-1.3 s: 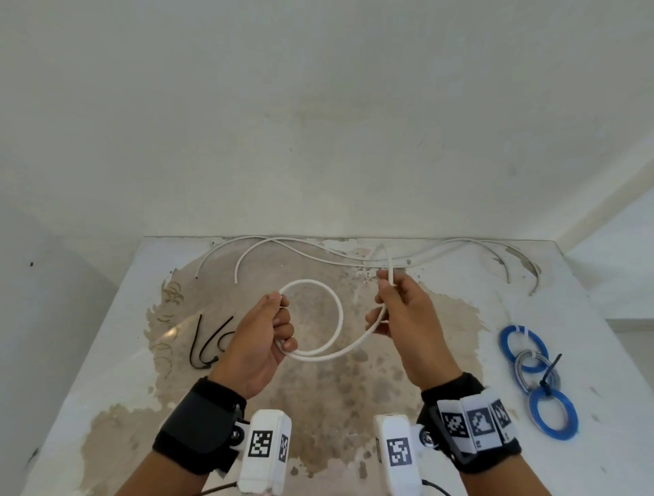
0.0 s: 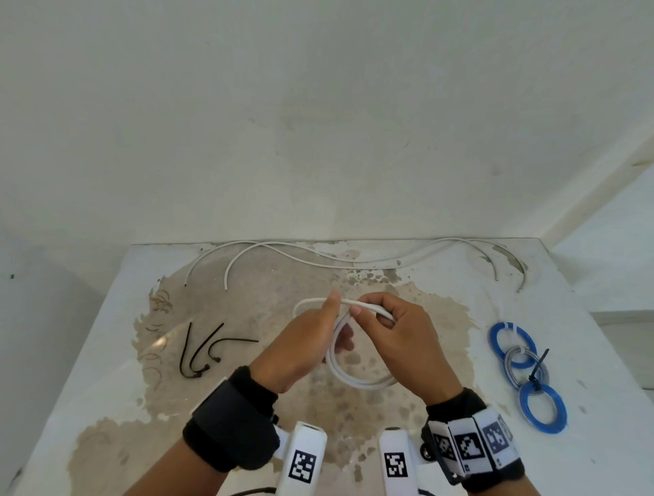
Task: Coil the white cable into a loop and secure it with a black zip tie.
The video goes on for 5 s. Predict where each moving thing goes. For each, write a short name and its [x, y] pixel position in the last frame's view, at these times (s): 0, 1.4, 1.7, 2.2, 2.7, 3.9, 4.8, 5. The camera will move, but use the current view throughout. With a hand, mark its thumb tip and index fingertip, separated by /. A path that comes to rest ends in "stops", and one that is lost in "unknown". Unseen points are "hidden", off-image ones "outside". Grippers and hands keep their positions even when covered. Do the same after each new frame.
white cable: [353, 384] [342, 374] [333, 316] [311, 320] [319, 328] [311, 338] [315, 374] [315, 379]
left hand: [335, 290]/[348, 341] [313, 298]/[327, 311] [280, 270]/[295, 278] [267, 284]/[277, 280] [271, 283]/[275, 286] [266, 283]/[275, 285] [288, 293]/[283, 319] [294, 299]/[296, 321]
right hand: [356, 306]/[355, 314] [368, 298]/[347, 296] [339, 319]/[309, 333] [310, 350]/[299, 364] [321, 354]/[310, 368] [321, 338]/[314, 348] [332, 318]/[331, 292] [337, 316]/[327, 298]

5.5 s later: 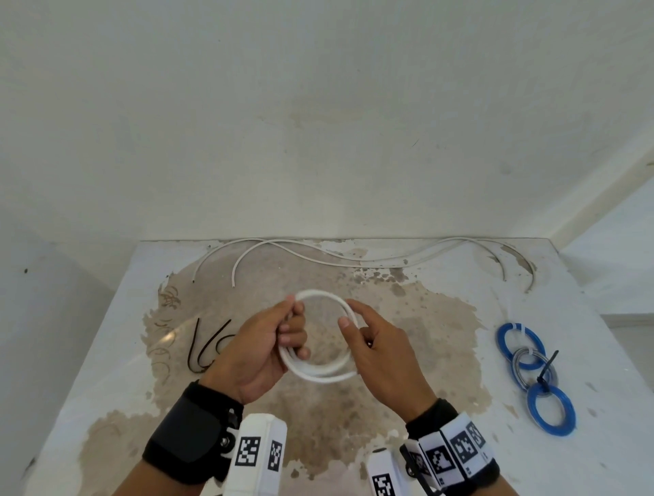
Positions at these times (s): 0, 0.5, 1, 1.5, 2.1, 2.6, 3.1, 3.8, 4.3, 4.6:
white cable: [325, 374] [299, 318] [334, 359] [326, 389] [335, 402] [321, 380] [317, 368] [337, 413] [343, 416] [337, 420]
left hand: [291, 294]/[300, 309] [248, 272]/[255, 282] [296, 293]/[298, 311] [289, 293]/[296, 327] [311, 321]/[327, 328] [311, 314]/[325, 315] [315, 312]/[334, 316] [325, 332]/[334, 344] [338, 326]/[332, 331] [333, 328]/[332, 332]
right hand: [343, 319]/[337, 306] [342, 338]/[337, 334] [362, 307]/[362, 278] [351, 331]/[336, 317] [353, 317]/[330, 315] [313, 405]/[334, 291] [314, 381]/[326, 300] [333, 321]/[321, 321] [343, 321]/[333, 323] [344, 343]/[335, 323]

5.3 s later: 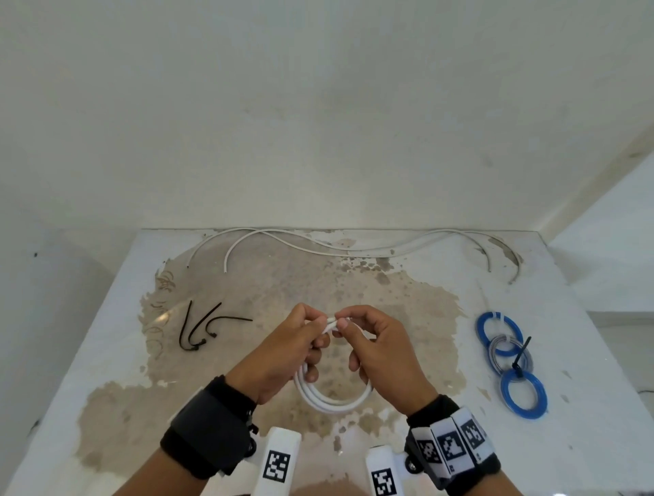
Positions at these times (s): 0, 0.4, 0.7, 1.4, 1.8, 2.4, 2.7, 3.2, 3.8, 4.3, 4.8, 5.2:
white cable: [333, 406] [356, 434] [320, 419] [188, 396] [163, 387] [243, 347] [298, 351] [332, 355] [345, 354] [335, 353] [332, 348] [339, 383]
black zip tie: [222, 317] [222, 317] [222, 317] [222, 317] [228, 318] [255, 323] [303, 310] [325, 307] [339, 309] [333, 309] [343, 307] [339, 320]
left hand: [326, 316]/[327, 324] [345, 339]/[339, 344] [305, 331]/[303, 341] [176, 331]/[176, 345] [154, 327]/[152, 337] [236, 282]/[238, 292] [292, 284]/[288, 288] [318, 285]/[323, 295] [329, 279]/[337, 291] [328, 284]/[330, 294] [337, 300]/[338, 305] [334, 305]/[335, 316]
right hand: [343, 320]/[338, 317] [353, 339]/[341, 341] [316, 330]/[304, 332] [201, 319]/[196, 334] [253, 318]/[252, 318] [286, 333]/[271, 338] [314, 313]/[311, 322] [352, 304]/[341, 304] [345, 281]/[353, 271] [335, 283]/[344, 274] [343, 279]/[349, 279] [336, 290]/[338, 303]

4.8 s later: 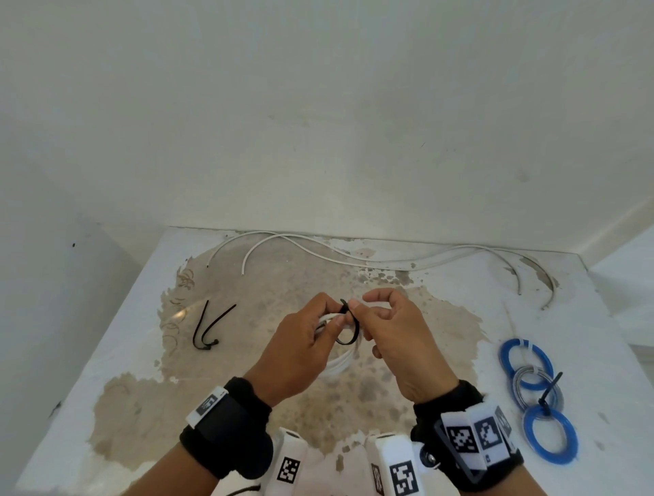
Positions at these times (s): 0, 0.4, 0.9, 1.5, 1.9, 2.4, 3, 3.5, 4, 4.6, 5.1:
white cable: [337, 368] [342, 406] [351, 418] [357, 415] [361, 419] [362, 416] [356, 392] [357, 387] [351, 385] [354, 392] [354, 398]
black zip tie: [353, 325] [348, 339] [358, 313] [361, 308] [368, 306] [372, 305] [349, 294] [347, 287] [348, 293] [350, 296] [354, 297]
left hand: [346, 318]/[347, 323] [342, 323]/[343, 334] [348, 329]/[354, 341] [351, 319]/[353, 339] [358, 317]/[355, 336] [367, 315]/[366, 337] [350, 301]/[353, 318] [354, 301]/[354, 313] [341, 293]/[354, 306] [337, 311]/[357, 311] [351, 303]/[359, 317]
right hand: [354, 296]/[361, 296] [346, 306]/[347, 321] [357, 271]/[356, 284] [352, 286]/[340, 290] [364, 280]/[350, 285] [368, 280]/[358, 286] [358, 306]/[359, 312] [361, 311]/[357, 309] [366, 315]/[357, 305] [369, 318]/[360, 311] [367, 318]/[361, 315]

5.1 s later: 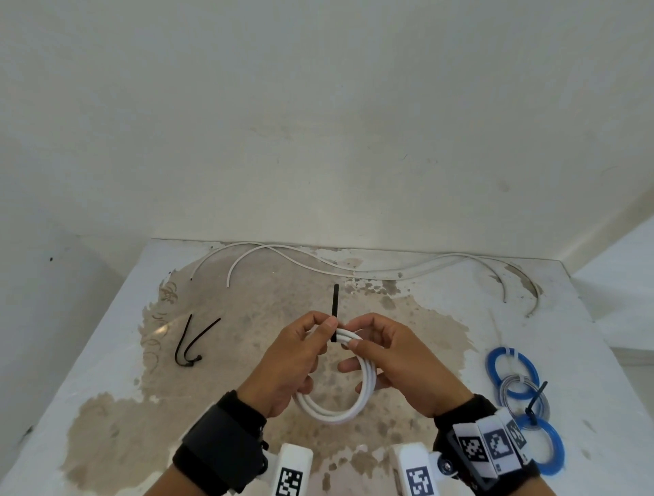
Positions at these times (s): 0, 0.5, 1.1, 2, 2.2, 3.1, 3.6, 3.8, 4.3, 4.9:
white cable: [335, 417] [340, 430] [339, 426] [333, 434] [319, 436] [319, 413] [429, 375] [456, 337] [450, 345] [454, 345]
black zip tie: [335, 312] [342, 318] [342, 309] [338, 310] [330, 317] [329, 316] [411, 355] [456, 311] [448, 309] [446, 312]
left hand: [333, 318]/[341, 333] [335, 320]/[345, 341] [346, 330]/[344, 347] [344, 335]/[339, 352] [330, 338]/[326, 354] [300, 346]/[313, 351] [347, 380]/[331, 346] [342, 391]/[331, 349] stops
right hand: [349, 334]/[343, 330] [336, 301]/[330, 318] [337, 288]/[329, 303] [333, 296]/[327, 314] [327, 296]/[317, 312] [348, 395]/[338, 391] [432, 384]/[426, 385] [461, 347]/[456, 347] [444, 378]/[440, 366] [446, 384]/[439, 363]

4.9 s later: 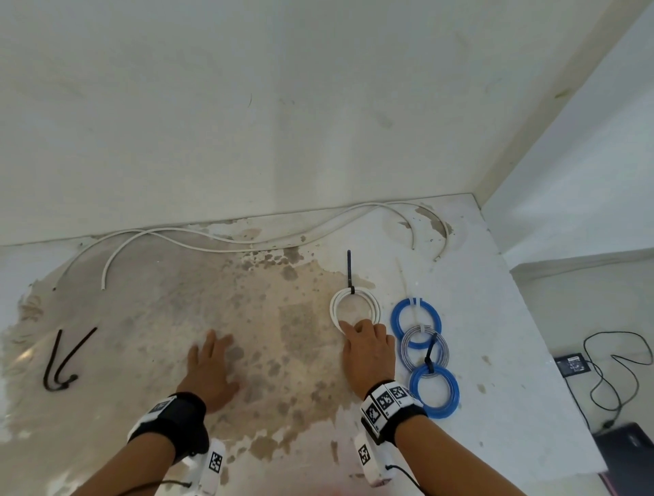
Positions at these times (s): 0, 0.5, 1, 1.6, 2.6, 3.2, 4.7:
white cable: [261, 241] [261, 241] [261, 241] [222, 233] [216, 359] [196, 469] [78, 349]
left hand: [240, 380]/[227, 335] [229, 351]/[231, 339] [171, 304]/[181, 306] [134, 250]/[145, 250] [148, 278]/[168, 280] [122, 319]/[139, 337] outside/[27, 356]
right hand: [350, 348]/[343, 328] [314, 325]/[311, 317] [206, 253]/[206, 255] [185, 231]/[185, 231] [283, 249]/[276, 234] [253, 365]/[238, 367] [53, 357]/[54, 366]

